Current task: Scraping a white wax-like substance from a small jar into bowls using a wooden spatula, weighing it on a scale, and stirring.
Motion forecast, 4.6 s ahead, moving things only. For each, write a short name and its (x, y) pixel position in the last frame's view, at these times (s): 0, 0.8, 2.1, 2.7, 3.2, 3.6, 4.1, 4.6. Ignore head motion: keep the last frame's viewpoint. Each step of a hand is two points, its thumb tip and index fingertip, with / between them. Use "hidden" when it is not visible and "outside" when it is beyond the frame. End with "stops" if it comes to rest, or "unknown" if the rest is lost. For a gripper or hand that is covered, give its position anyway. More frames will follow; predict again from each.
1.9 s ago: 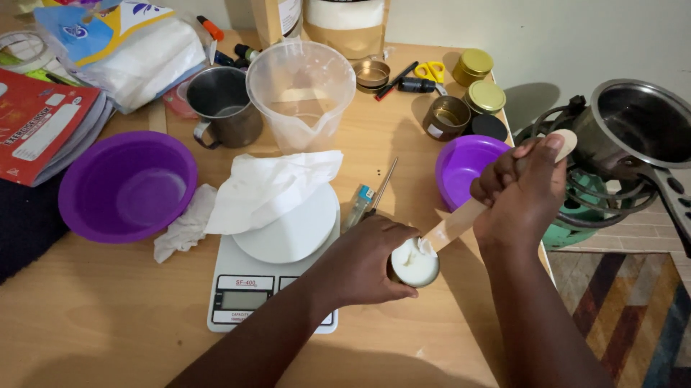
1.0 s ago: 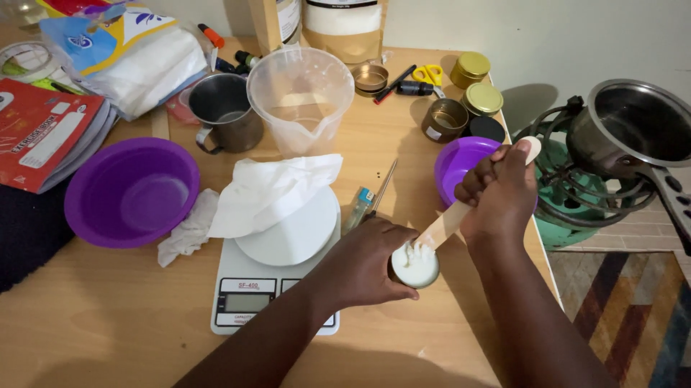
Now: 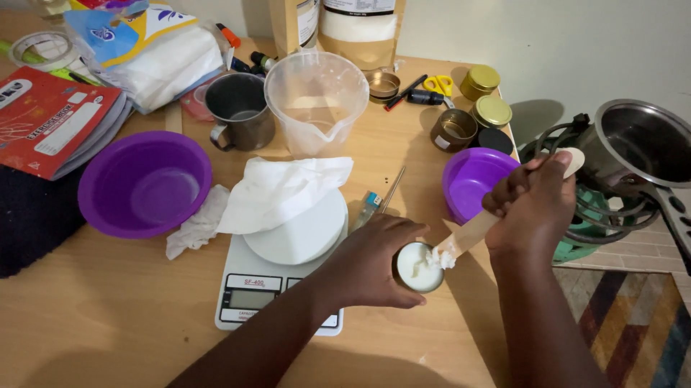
wooden spatula: (504, 207) (497, 206) (504, 208) (498, 207) (490, 210) (515, 205) (510, 206) (503, 205)
right hand: (565, 153)/(533, 169) (549, 157)/(521, 168) (563, 156)/(533, 169) (554, 157)/(525, 172) (546, 162)/(520, 169) (581, 155)/(549, 169) (572, 155)/(539, 171) (565, 156)/(532, 170)

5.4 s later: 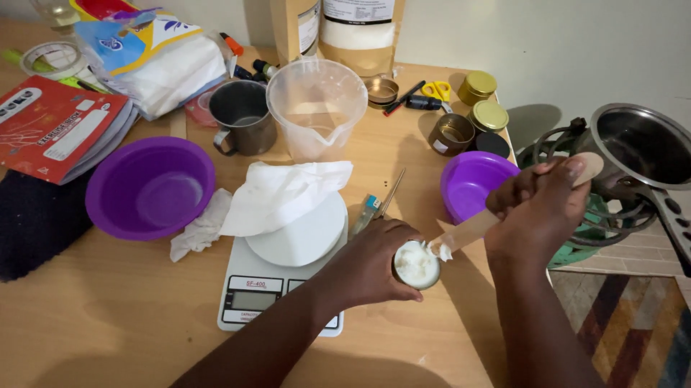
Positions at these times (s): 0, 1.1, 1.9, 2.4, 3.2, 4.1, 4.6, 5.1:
wooden spatula: (511, 204) (501, 204) (486, 205) (505, 206) (498, 205) (489, 203) (499, 205) (502, 203)
right hand: (579, 157)/(540, 176) (568, 159)/(532, 175) (545, 162)/(511, 175) (574, 161)/(535, 178) (567, 166)/(527, 180) (552, 168)/(516, 178) (570, 170)/(530, 177) (576, 165)/(533, 182)

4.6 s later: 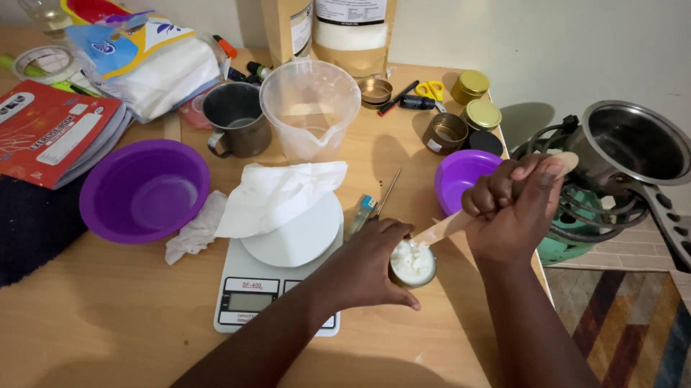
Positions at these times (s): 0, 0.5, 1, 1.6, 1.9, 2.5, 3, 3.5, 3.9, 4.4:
wooden spatula: (491, 202) (494, 200) (491, 201) (476, 200) (497, 199) (494, 201) (490, 199) (482, 200) (495, 199) (490, 201)
left hand: (415, 307)/(413, 232) (416, 306)/(414, 234) (412, 298)/(413, 238) (410, 288)/(418, 232) (416, 302)/(412, 236) (413, 298)/(411, 238) (412, 296)/(413, 234) (410, 291)/(415, 231) (413, 298)/(412, 230) (406, 283)/(418, 235)
right hand: (559, 166)/(521, 173) (564, 160)/(523, 178) (559, 160)/(518, 178) (530, 155)/(498, 172) (568, 159)/(525, 178) (554, 162)/(519, 180) (549, 156)/(517, 169) (537, 157)/(505, 173) (559, 163)/(522, 173) (562, 169)/(515, 178)

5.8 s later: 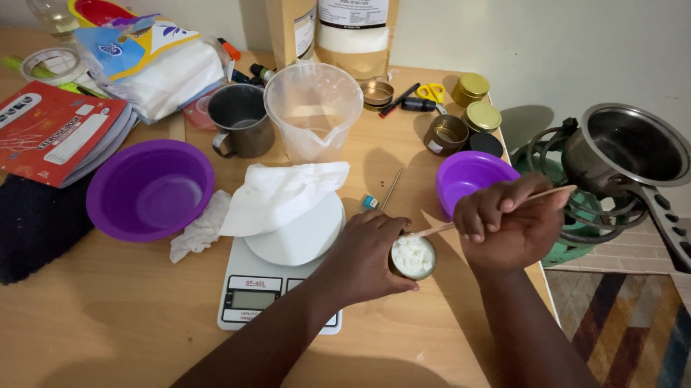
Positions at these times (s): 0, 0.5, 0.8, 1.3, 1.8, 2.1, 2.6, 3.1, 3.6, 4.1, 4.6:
wooden spatula: (490, 212) (503, 202) (499, 202) (495, 202) (490, 202) (487, 203) (485, 199) (501, 200) (500, 201) (495, 202) (489, 201)
right hand: (568, 191)/(509, 212) (580, 171)/(529, 185) (576, 167)/(527, 185) (570, 168)/(524, 184) (554, 165)/(518, 177) (549, 166)/(515, 177) (551, 165)/(511, 177) (576, 168)/(528, 182) (570, 171)/(523, 186) (567, 169)/(521, 183) (550, 166)/(516, 175)

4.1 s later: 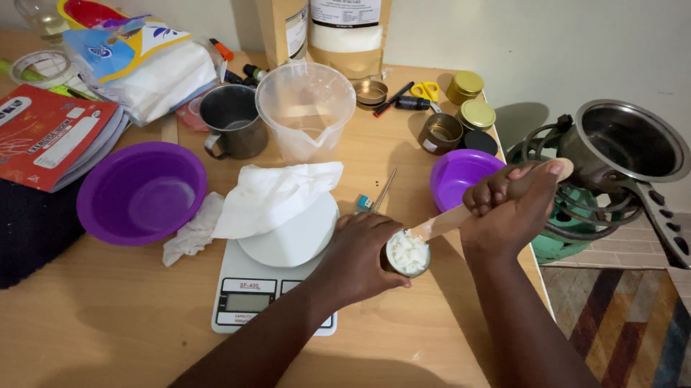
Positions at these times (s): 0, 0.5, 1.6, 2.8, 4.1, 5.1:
left hand: (408, 288)/(406, 231) (405, 286)/(406, 228) (411, 286)/(397, 232) (397, 278)/(401, 220) (405, 284)/(403, 226) (410, 290)/(398, 227)
right hand: (559, 166)/(513, 181) (542, 163)/(509, 173) (568, 173)/(521, 187) (553, 166)/(512, 176) (545, 160)/(512, 172) (564, 170)/(520, 184)

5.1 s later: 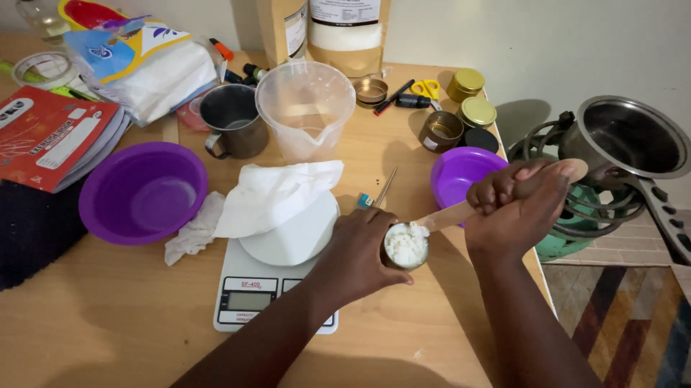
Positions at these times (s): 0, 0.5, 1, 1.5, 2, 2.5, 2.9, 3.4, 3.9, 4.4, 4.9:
small jar of white wax: (405, 246) (405, 246) (405, 247) (405, 248) (404, 247) (404, 247) (403, 247) (425, 222) (484, 168) stops
wooden spatula: (498, 197) (494, 198) (485, 197) (479, 193) (497, 198) (488, 201) (484, 198) (545, 192) (582, 213) (561, 225) (568, 227)
left hand: (411, 288)/(399, 225) (408, 280)/(401, 227) (404, 280)/(404, 228) (402, 276)/(404, 220) (415, 293)/(399, 223) (413, 279)/(395, 226) (409, 280)/(399, 225) (428, 244)/(427, 200) (470, 169)/(509, 148) (465, 165)/(506, 143) (457, 166)/(506, 147)
right hand: (565, 166)/(521, 181) (564, 172)/(517, 184) (554, 166)/(512, 179) (543, 161)/(506, 171) (571, 171)/(520, 182) (554, 174)/(509, 188) (552, 170)/(510, 176) (588, 158)/(571, 185) (598, 205)/(569, 198) (554, 229)/(547, 220) (560, 229)/(557, 225)

